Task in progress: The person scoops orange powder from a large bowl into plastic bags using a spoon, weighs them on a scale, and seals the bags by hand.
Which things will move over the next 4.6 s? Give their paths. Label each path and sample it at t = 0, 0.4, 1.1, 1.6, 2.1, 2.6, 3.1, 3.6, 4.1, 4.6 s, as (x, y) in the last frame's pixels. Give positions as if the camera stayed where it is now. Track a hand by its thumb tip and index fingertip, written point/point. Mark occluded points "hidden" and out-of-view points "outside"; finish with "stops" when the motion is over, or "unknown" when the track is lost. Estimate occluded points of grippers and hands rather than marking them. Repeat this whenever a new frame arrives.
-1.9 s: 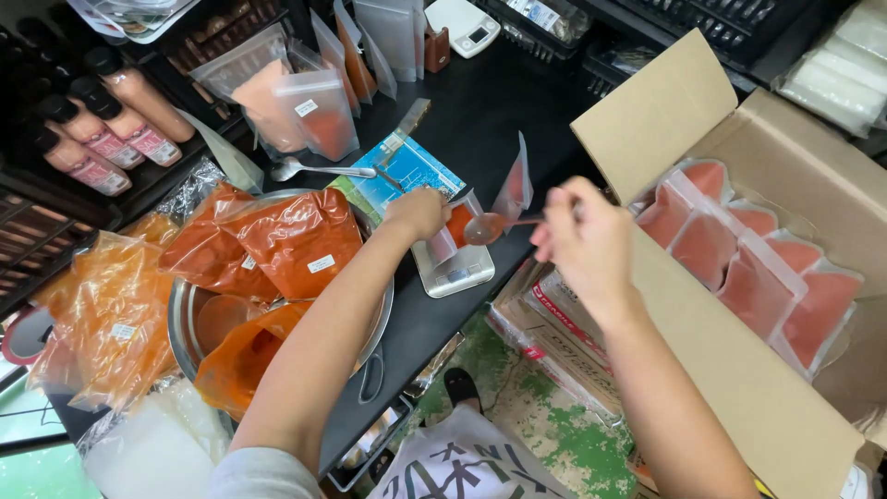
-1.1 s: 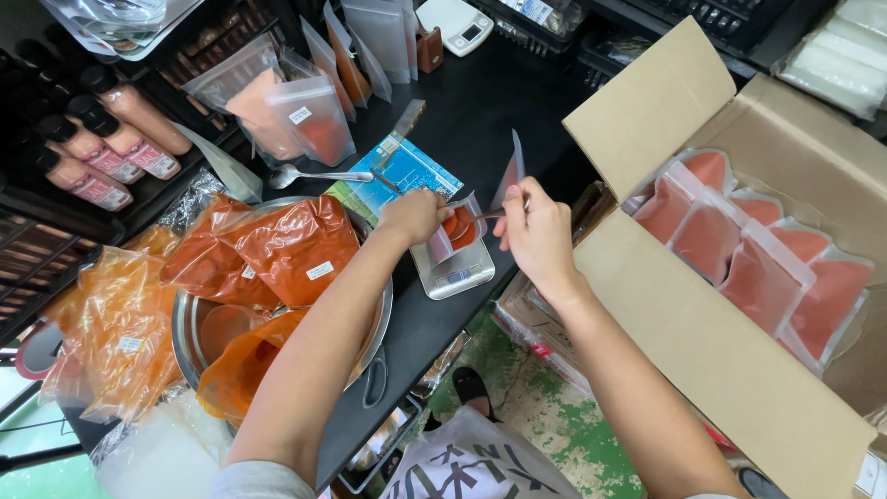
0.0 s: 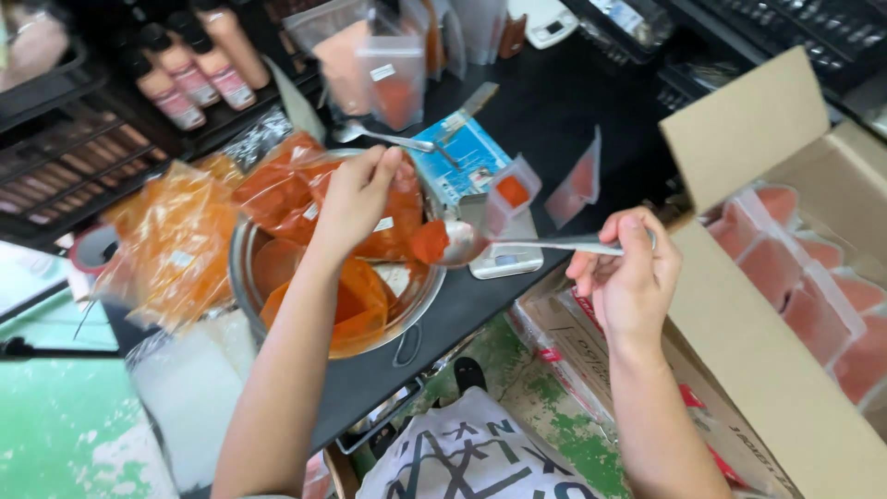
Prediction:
long metal spoon: (520, 245) (390, 323) (361, 314) (383, 315) (401, 320) (629, 289) (580, 188) (561, 193) (641, 195) (357, 340)
translucent plastic funnel: (277, 263) (277, 263) (277, 263) (290, 265) (248, 241) (495, 157) (532, 162) (530, 161) (490, 132) (273, 248)
left hand: (399, 148)/(407, 180) (205, 304)/(238, 339) (201, 308)/(227, 324) (291, 296)/(286, 289) (244, 281)/(238, 284) (457, 189)/(451, 185) (504, 180)/(499, 177) (503, 179)/(499, 174) (453, 172)/(449, 167) (251, 277)/(245, 277)
right hand: (635, 217)/(606, 235) (470, 297)/(454, 312) (407, 323)/(396, 332) (446, 314)/(430, 321) (480, 312)/(459, 321) (787, 316)/(742, 332) (629, 205)/(612, 207) (577, 216)/(572, 215) (814, 224)/(759, 239) (396, 357)/(383, 357)

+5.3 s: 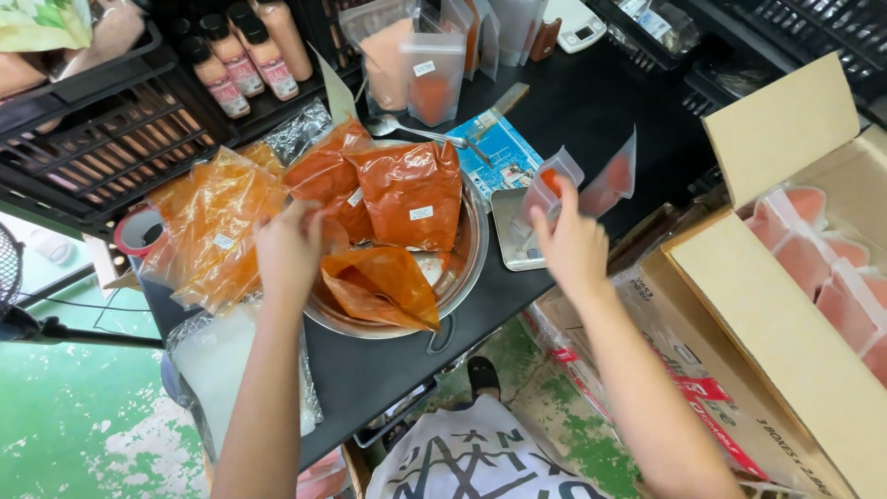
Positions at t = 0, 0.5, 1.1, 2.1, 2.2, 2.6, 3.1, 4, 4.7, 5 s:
frosted zip pouch with orange powder: (547, 190) (534, 250) (514, 278) (524, 275) (531, 264) (542, 202) stops
open orange-stained powder bag: (380, 287) (380, 287) (380, 287) (380, 287) (380, 287) (380, 287) (380, 287) (402, 280) (379, 284) (380, 283)
left hand: (321, 214)/(321, 209) (482, 243)/(497, 202) (480, 269)/(479, 264) (490, 262)/(486, 261) (498, 243)/(494, 241) (511, 190)/(506, 189) (489, 184)/(491, 182) (389, 192)/(392, 187) (376, 294)/(344, 294) (367, 309)/(355, 317)
right hand: (538, 211)/(558, 183) (562, 253)/(569, 256) (547, 282)/(553, 287) (553, 275)/(560, 278) (566, 254)/(570, 260) (572, 197)/(573, 202) (600, 165)/(598, 161) (440, 348)/(424, 314) (422, 339)/(414, 326) (414, 324)/(419, 320)

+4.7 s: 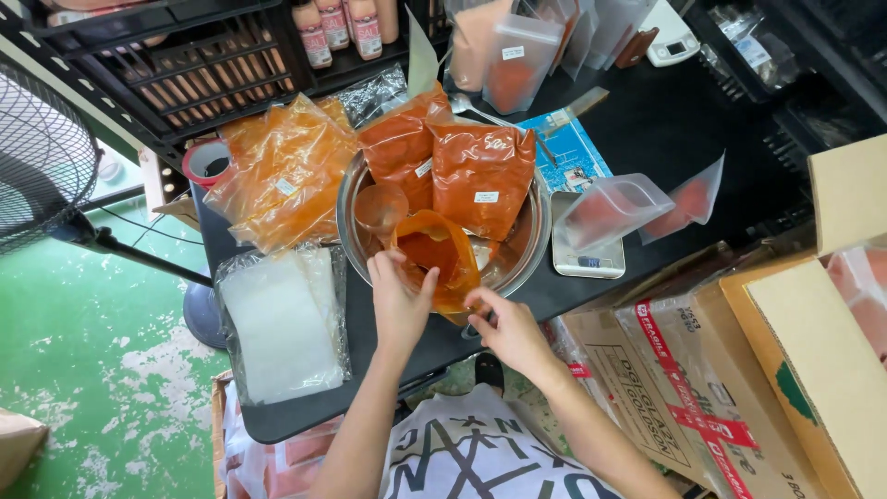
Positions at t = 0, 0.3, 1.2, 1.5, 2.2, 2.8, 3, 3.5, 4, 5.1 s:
long metal spoon: hidden hidden hidden hidden (514, 265) (727, 206) (694, 211) (530, 273) (451, 285) hidden
frosted zip pouch with orange powder: (611, 212) (611, 212) (611, 212) (611, 212) (611, 212) (611, 212) (611, 212) (611, 212) (611, 212) (567, 291)
left hand: (433, 269)/(403, 262) (421, 282)/(408, 288) (401, 290)/(401, 304) (401, 291)/(402, 305) (395, 287)/(391, 288) (406, 284)/(393, 278) (406, 282)/(393, 277) (403, 282)/(386, 275) (406, 284)/(416, 301) (420, 285)/(427, 296)
right hand: (470, 323)/(464, 308) (463, 306)/(468, 304) (439, 269)/(445, 273) (451, 264)/(454, 271) (607, 261)/(589, 253) (838, 230)/(810, 225) (766, 238)/(746, 227) (628, 272)/(605, 271) (482, 305)/(477, 304) (587, 307)/(586, 302)

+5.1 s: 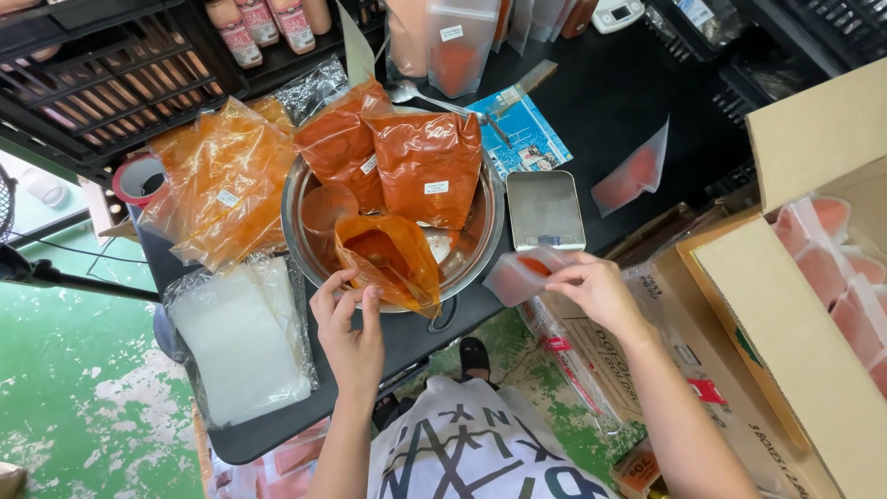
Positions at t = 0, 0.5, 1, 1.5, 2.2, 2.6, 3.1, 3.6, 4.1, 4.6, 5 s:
frosted zip pouch with orange powder: (527, 274) (561, 195) (567, 187) (567, 187) (556, 200) (577, 261) (554, 255) (543, 245) (602, 127) (610, 148) (610, 148)
left hand: (369, 287)/(379, 297) (362, 292)/(374, 303) (376, 301)/(374, 298) (393, 312)/(398, 311) (508, 250)/(505, 236) (567, 204)/(579, 213) (528, 195)/(542, 197) (496, 188)/(506, 181) (495, 226)/(487, 200) (328, 294)/(337, 298) (282, 378)/(266, 351)
right hand: (549, 288)/(547, 283) (586, 201)/(587, 196) (634, 158)/(635, 160) (599, 137)/(598, 142) (563, 170)/(560, 173) (586, 198)/(581, 207) (611, 233)/(614, 245) (608, 214)/(621, 225) (637, 128)/(630, 131) (557, 150)/(549, 131) (353, 322)/(344, 309)

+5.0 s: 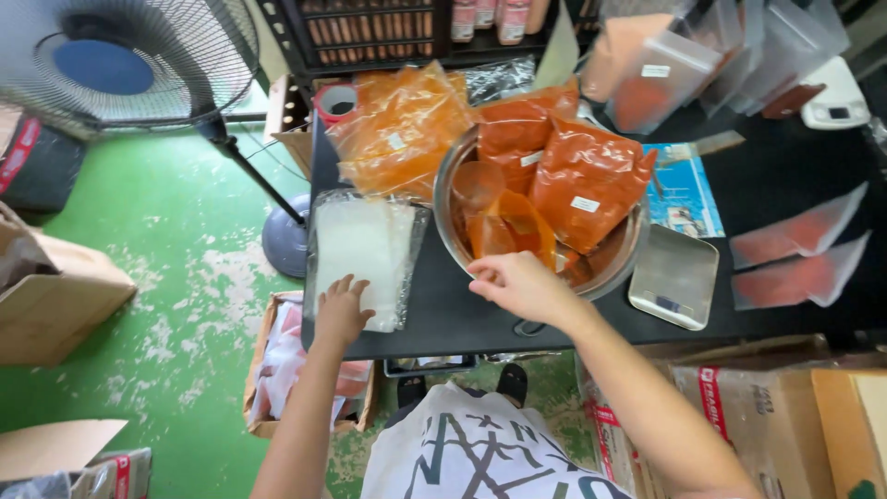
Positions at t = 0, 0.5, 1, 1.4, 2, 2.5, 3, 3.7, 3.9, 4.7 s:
empty frosted zip pouch: hidden (362, 262) (360, 265) (378, 273) (390, 234) (428, 248) (447, 247) (454, 259) (454, 260) (351, 313)
left hand: (370, 311)/(367, 283) (367, 309)/(359, 291) (370, 305)/(367, 296) (410, 301)/(405, 296) (410, 269)/(415, 276) (416, 240)/(416, 238) (373, 246)/(373, 237) (384, 262)/(363, 264) (388, 263)/(389, 258) (402, 310)/(376, 263)
right hand: (475, 287)/(468, 274) (420, 308)/(417, 301) (419, 311)/(417, 305) (401, 293)/(397, 304) (417, 266)/(410, 271) (416, 269)/(418, 266) (481, 270)/(475, 240) (491, 281)/(487, 227) (483, 285)/(481, 233) (426, 254)/(421, 258)

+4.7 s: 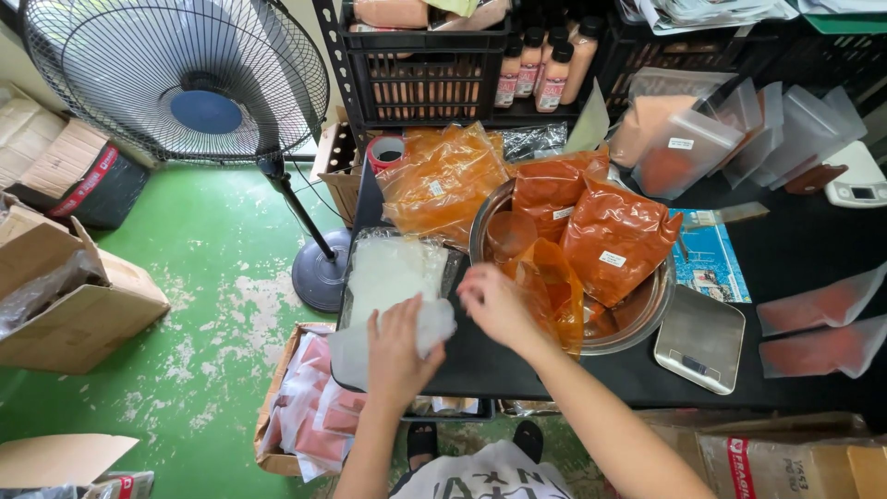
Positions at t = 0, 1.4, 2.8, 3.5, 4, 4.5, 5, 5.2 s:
long metal spoon: hidden hidden hidden (550, 308) (585, 314) (595, 317) (563, 347) (549, 373)
translucent plastic funnel: (511, 233) (469, 268) (491, 287) (469, 288) (484, 319) (502, 323) stops
empty frosted zip pouch: (392, 341) (457, 333) (467, 355) (459, 367) (484, 392) (489, 381) (496, 377) (497, 379)
left hand: (439, 343)/(421, 296) (492, 323)/(436, 266) (503, 345)/(464, 279) (490, 344)/(447, 289) (509, 366)/(469, 324) (523, 367)/(470, 323) stops
right hand: (465, 292)/(459, 296) (573, 330)/(566, 330) (559, 308)/(560, 307) (577, 322)/(578, 333) (644, 337)/(645, 348) (673, 337)/(687, 356) (613, 404)/(620, 409) (595, 427)/(608, 433)

